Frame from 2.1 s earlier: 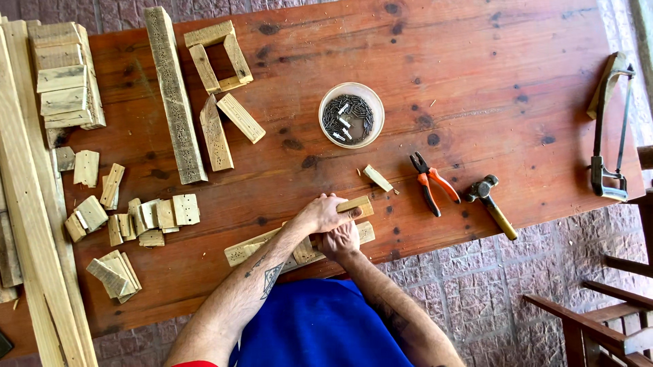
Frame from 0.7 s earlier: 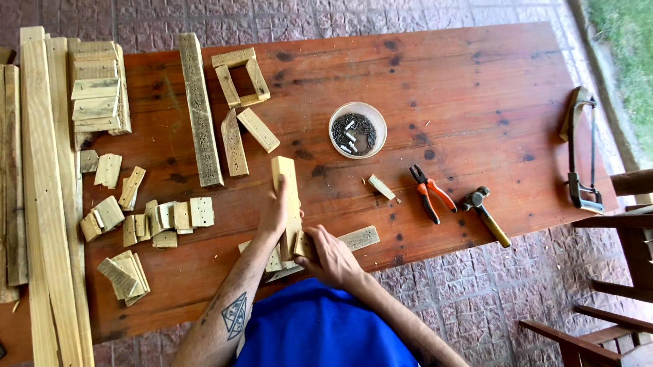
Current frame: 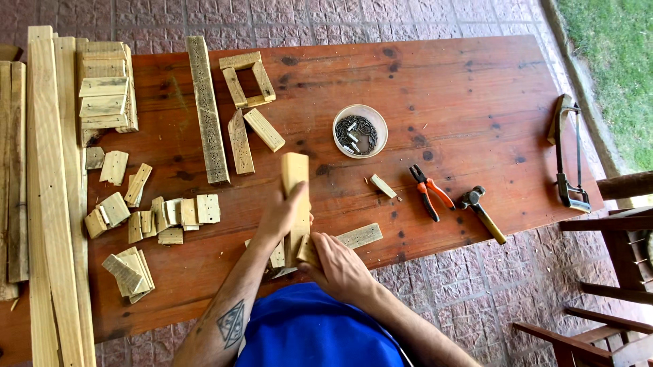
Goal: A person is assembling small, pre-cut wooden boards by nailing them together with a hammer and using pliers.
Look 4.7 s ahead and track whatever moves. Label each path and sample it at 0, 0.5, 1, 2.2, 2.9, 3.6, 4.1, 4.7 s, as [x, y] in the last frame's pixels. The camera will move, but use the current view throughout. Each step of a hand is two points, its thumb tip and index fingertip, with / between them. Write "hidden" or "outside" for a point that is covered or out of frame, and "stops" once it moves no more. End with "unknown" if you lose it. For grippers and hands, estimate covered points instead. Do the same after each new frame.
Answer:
thick pale wooden block: [296, 204] [312, 234] [329, 263] [287, 204] [288, 189] [288, 189] [350, 195] [363, 190]
small flat board with nail holes: [308, 251] [338, 246] [364, 269] [376, 239] [402, 230] [391, 218] [407, 217] [364, 214]
nailed assembly of speckled beams and slats: [304, 252] [304, 252] [304, 252] [304, 252] [302, 245] [313, 239] stops
left hand: [305, 185]/[304, 185] [294, 210]/[294, 201] [340, 289]/[323, 253] [307, 212]/[302, 190] [351, 245]/[349, 228] [350, 215]/[341, 203] [349, 213]/[361, 208] [353, 214]/[353, 194]
right hand: [299, 263]/[312, 246] [341, 236]/[316, 239] [342, 236]/[323, 247] [389, 216]/[367, 218] [407, 213]/[398, 212] [400, 209]/[395, 203] [417, 207]/[412, 198] [370, 209]/[370, 199]

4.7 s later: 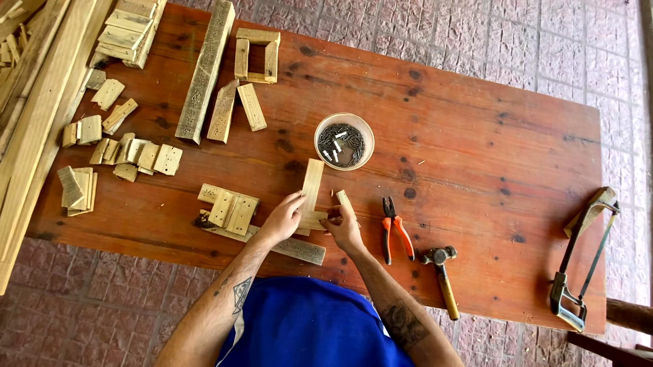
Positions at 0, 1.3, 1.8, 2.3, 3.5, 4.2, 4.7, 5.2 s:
small flat board with nail holes: [312, 220] [284, 201] [281, 211] [289, 216] [309, 216] [307, 217] [307, 216] [312, 210]
left hand: [297, 215]/[307, 196] [289, 210]/[278, 192] [276, 201]/[274, 196] [290, 207]/[289, 201] [302, 225]/[306, 211] [302, 225]/[307, 212] [302, 225]/[307, 213] [309, 223]/[308, 207]
right hand: [321, 218]/[329, 209] [322, 222]/[321, 215] [331, 214]/[330, 207] [332, 207]/[334, 199] [316, 214]/[321, 211] [318, 217]/[321, 217] [318, 218]/[319, 219] [327, 216]/[327, 209]

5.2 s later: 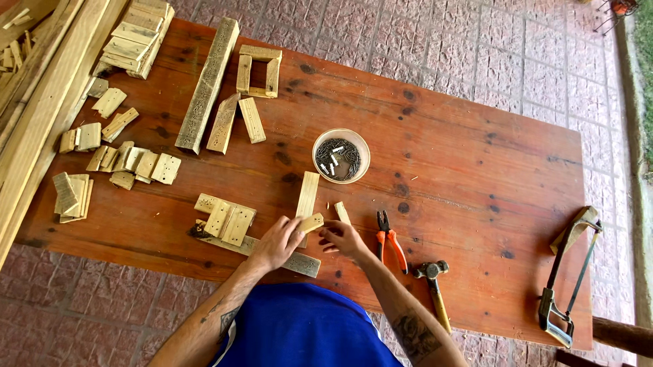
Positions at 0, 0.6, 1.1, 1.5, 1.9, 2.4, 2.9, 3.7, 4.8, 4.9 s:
thick pale wooden block: [306, 203] [306, 203] [306, 203] [306, 203] [306, 203] [306, 203] [295, 204] stops
small flat board with nail holes: [309, 224] [312, 227] [272, 226] [237, 224] [108, 213] [109, 201] [102, 199] stops
left hand: [305, 236]/[304, 221] [317, 228]/[316, 240] [265, 211]/[281, 218] [248, 223]/[242, 210] [110, 217]/[104, 210] [108, 210]/[100, 203] [174, 205]/[174, 196] [218, 255]/[228, 215] [216, 259]/[222, 221] [215, 259]/[221, 222]
right hand: [323, 230]/[323, 223] [314, 234]/[317, 239] [337, 188]/[335, 189] [325, 204]/[324, 200] [309, 236]/[308, 232] [302, 225]/[309, 220] [302, 233]/[318, 214] [225, 233]/[239, 208] [226, 234]/[241, 211] [228, 235]/[252, 219]

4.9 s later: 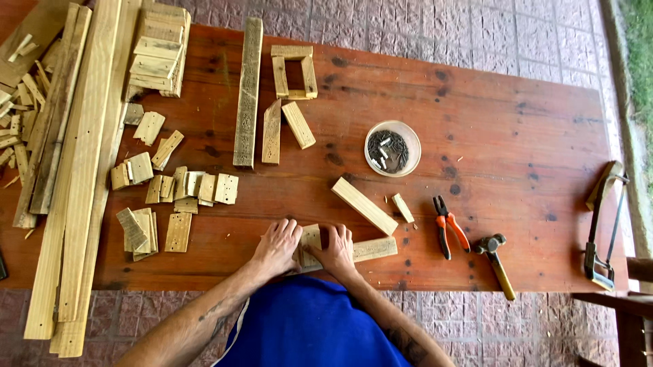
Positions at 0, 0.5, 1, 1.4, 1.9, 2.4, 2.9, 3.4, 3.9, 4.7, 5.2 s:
nailed assembly of speckled beams and slats: [314, 249] [313, 252] [313, 252] [307, 249] [308, 212] [310, 209] [310, 209] [306, 213] [300, 209] [306, 206] [312, 209]
left hand: [297, 270]/[296, 234] [292, 239]/[290, 231] [308, 277]/[301, 232] [238, 198]/[262, 204] [297, 203]/[281, 207] [302, 201]/[288, 200] [300, 203]/[289, 199] [300, 201]/[280, 198] [309, 210]/[282, 196] [295, 191]/[289, 200] [299, 201]/[294, 208]
right hand: [305, 246]/[321, 226] [312, 249]/[323, 243] [326, 274]/[326, 252] [328, 267]/[330, 254] [305, 239]/[319, 224] [319, 244]/[333, 233] [319, 245]/[333, 233] [303, 242]/[313, 235] [295, 242]/[314, 239] [309, 232]/[329, 223] [316, 242]/[330, 230]

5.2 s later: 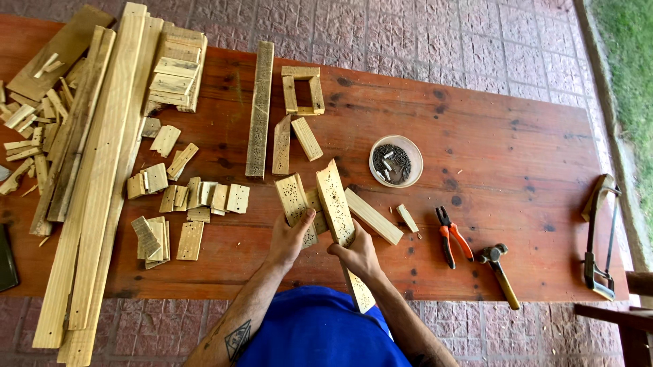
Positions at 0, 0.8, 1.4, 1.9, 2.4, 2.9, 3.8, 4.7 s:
nailed assembly of speckled beams and slats: [323, 216] [319, 208] [324, 221] [323, 222] [313, 216] [312, 215] [315, 216] [309, 218]
left hand: [312, 207]/[307, 215] [316, 200]/[304, 201] [313, 216]/[301, 205] [317, 210]/[300, 203] [334, 217]/[305, 200] [325, 214]/[296, 199] [265, 164]/[277, 183] [270, 176]/[275, 191]
right hand: [327, 249]/[339, 237] [332, 238]/[345, 224] [327, 259]/[334, 243] [325, 243]/[323, 238] [309, 240]/[326, 240] [308, 235]/[325, 232] [327, 220]/[322, 242] [321, 217]/[317, 243]

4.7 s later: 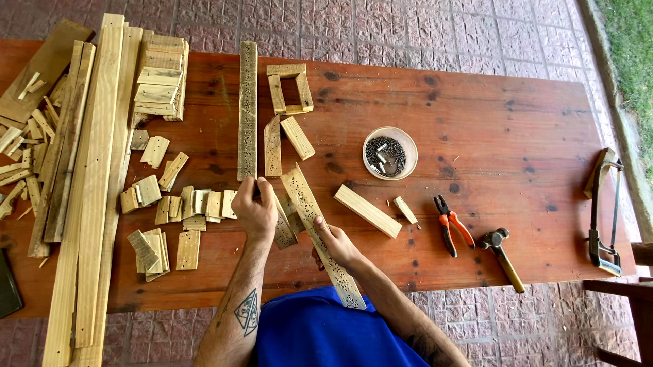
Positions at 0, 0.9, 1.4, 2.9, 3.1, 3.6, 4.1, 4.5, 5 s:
nailed assembly of speckled beams and slats: [302, 219] [286, 233] [308, 233] [323, 264] [324, 269] [327, 263] [324, 250] stops
left hand: [259, 181]/[266, 195] [236, 184]/[238, 198] [253, 190]/[264, 210] [296, 258]/[297, 253] [299, 262]/[299, 258] [302, 269]/[301, 244] [310, 274]/[309, 230] [303, 267]/[311, 229] [307, 265]/[302, 232]
right hand: [314, 217]/[313, 244] [296, 257]/[314, 244] [326, 255]/[337, 239] [339, 277]/[340, 256] [342, 279]/[350, 265] [347, 268]/[348, 266] [340, 271]/[339, 249] [338, 267]/[337, 244] [323, 253]/[322, 231]

